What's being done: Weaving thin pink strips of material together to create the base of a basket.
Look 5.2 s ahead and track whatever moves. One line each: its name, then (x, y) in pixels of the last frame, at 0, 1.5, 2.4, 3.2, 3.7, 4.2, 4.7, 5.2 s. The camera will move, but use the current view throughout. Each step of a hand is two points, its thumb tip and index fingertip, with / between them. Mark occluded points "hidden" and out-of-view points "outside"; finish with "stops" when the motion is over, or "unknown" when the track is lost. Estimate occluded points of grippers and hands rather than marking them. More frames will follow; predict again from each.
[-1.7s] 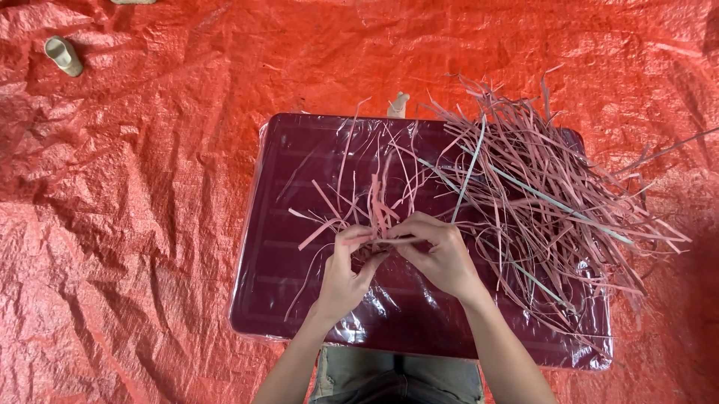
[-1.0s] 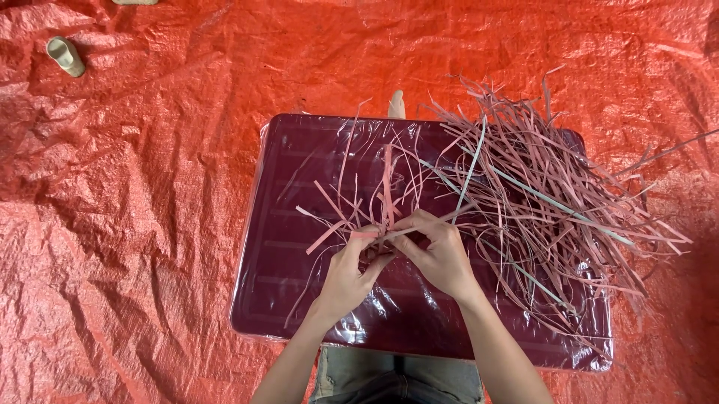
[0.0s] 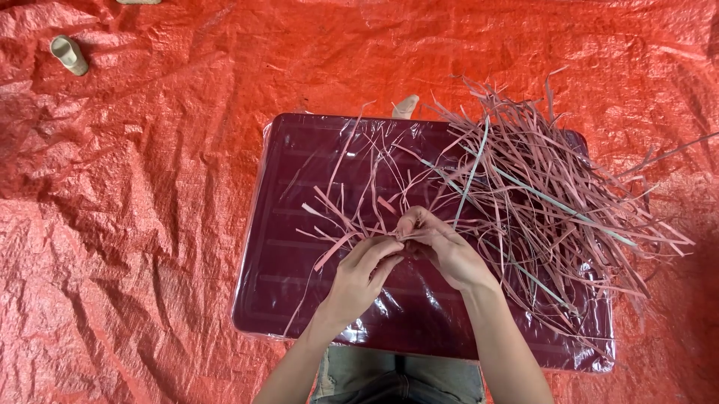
partly woven pink strip basket: (380, 235) (374, 228) (364, 228) (360, 240) (364, 244) (369, 233) (372, 231) (370, 227)
left hand: (400, 254)/(405, 244) (388, 250)/(378, 237) (374, 256)/(366, 223) (356, 256)/(349, 225) (376, 262)/(333, 237) (389, 257)/(372, 231) (379, 249)/(373, 236) (373, 247)/(353, 228)
right hand: (412, 230)/(400, 235) (390, 229)/(386, 224) (384, 236)/(374, 234) (368, 245)/(369, 242) (375, 235)/(374, 237) (380, 233)/(383, 232) (380, 236)/(383, 231) (383, 248)/(383, 222)

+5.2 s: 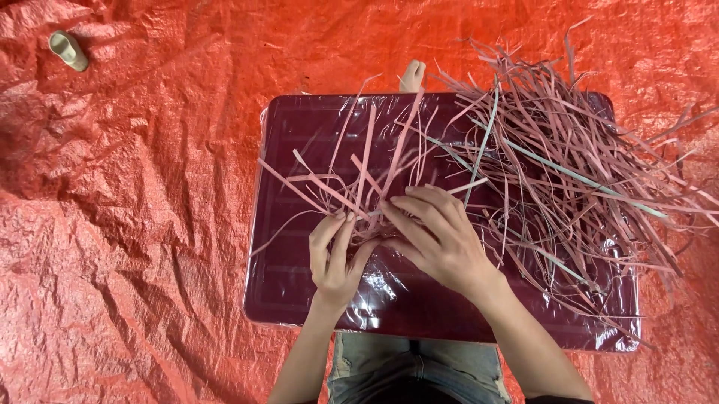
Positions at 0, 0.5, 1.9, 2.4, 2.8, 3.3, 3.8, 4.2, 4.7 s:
partly woven pink strip basket: (370, 213) (377, 201) (390, 215) (390, 217) (395, 226) (387, 216) (381, 210) (376, 214) (370, 216)
left hand: (375, 234)/(352, 215) (383, 230)/(365, 200) (387, 238)/(371, 215) (374, 238)/(363, 223) (390, 247)/(361, 220) (387, 236)/(376, 215) (380, 228)/(371, 213) (386, 235)/(377, 219) (380, 233)/(377, 227)
right hand: (384, 236)/(382, 209) (409, 215)/(387, 200) (415, 225)/(413, 223) (414, 238)/(404, 227) (423, 217)/(436, 209) (420, 210)/(425, 199) (409, 219)/(424, 220) (389, 223)/(378, 217) (381, 231)/(386, 227)

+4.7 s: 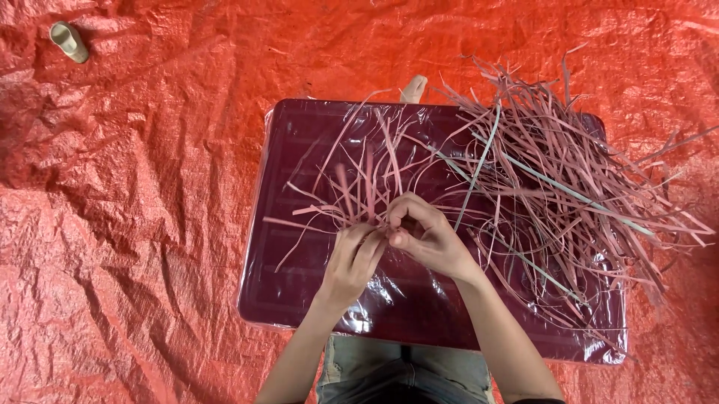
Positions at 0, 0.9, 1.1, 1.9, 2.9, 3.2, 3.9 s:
partly woven pink strip basket: (376, 220) (360, 217) (356, 218) (360, 222) (367, 227) (368, 223) (393, 238)
left hand: (385, 238)/(383, 231) (347, 237)/(358, 218) (343, 231)/(350, 219) (371, 244)/(359, 231) (374, 243)/(358, 225) (356, 235)/(326, 207) (383, 257)/(357, 230)
right hand: (388, 235)/(392, 231) (375, 225)/(366, 227) (362, 236)/(363, 232) (369, 222)/(378, 217) (378, 223)/(386, 229) (405, 263)/(408, 254) (437, 245)/(433, 236)

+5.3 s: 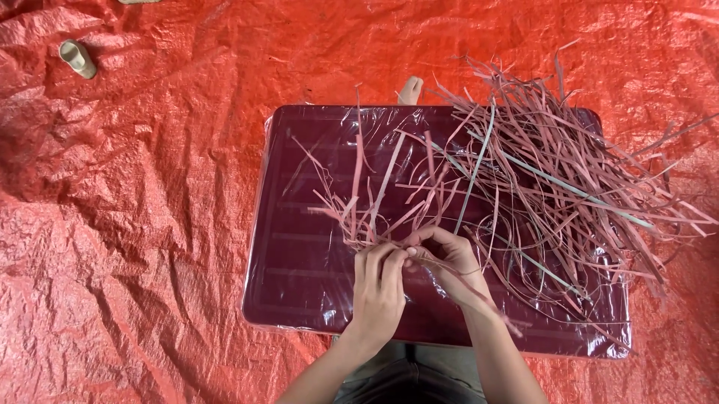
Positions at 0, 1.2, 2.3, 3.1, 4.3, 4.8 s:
partly woven pink strip basket: (392, 238) (395, 246) (403, 247) (404, 246) (407, 244) (405, 231)
left hand: (397, 257)/(405, 251) (410, 265)/(413, 255) (404, 255)/(393, 254) (402, 246)/(401, 235) (423, 267)/(417, 246) (415, 265)/(408, 243)
right hand: (408, 253)/(406, 248) (418, 248)/(414, 251) (424, 249)/(424, 256) (426, 253)/(425, 255) (427, 249)/(420, 233) (423, 239)/(419, 234)

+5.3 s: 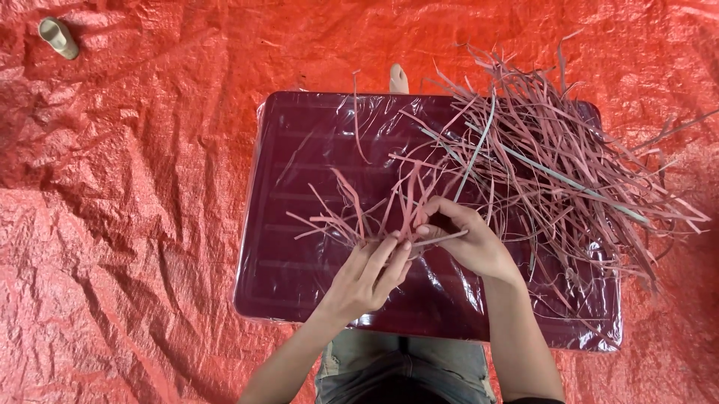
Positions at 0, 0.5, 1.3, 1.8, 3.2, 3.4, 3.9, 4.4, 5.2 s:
left hand: (403, 258)/(412, 242) (407, 246)/(397, 215) (408, 240)/(400, 209) (408, 244)/(401, 220) (398, 228)/(405, 227) (401, 228)/(412, 229) (390, 223)/(397, 223) (402, 224)/(406, 219) (397, 214)/(395, 218)
right hand: (411, 231)/(409, 230) (403, 213)/(404, 206) (415, 217)/(406, 210) (411, 230)/(406, 229) (413, 228)/(410, 219) (416, 229)/(417, 224) (411, 243)/(415, 244) (403, 229)/(405, 233) (399, 225)/(395, 227)

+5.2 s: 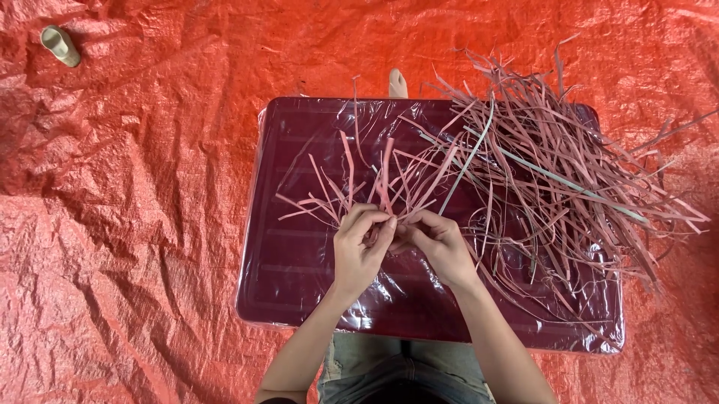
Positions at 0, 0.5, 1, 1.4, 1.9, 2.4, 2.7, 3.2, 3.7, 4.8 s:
partly woven pink strip basket: (389, 223) (385, 221) (387, 221) (386, 220) (381, 221) (382, 218) (380, 219) (372, 212) (387, 227) (394, 232)
left hand: (395, 218)/(394, 222) (389, 219)/(387, 225) (377, 213)/(379, 219) (382, 214)/(381, 220) (378, 225)/(367, 190) (397, 232)/(398, 213) (393, 241)/(386, 219) (378, 229)/(377, 216) (383, 244)/(364, 217) (375, 256)/(387, 244)
right hand: (397, 229)/(394, 231) (398, 226)/(411, 200) (414, 215)/(415, 221) (404, 226)/(413, 203) (394, 223)/(389, 223) (395, 221)/(397, 222) (396, 222)/(402, 222) (389, 216)/(397, 208) (415, 315)/(419, 314) (413, 235)/(411, 223)

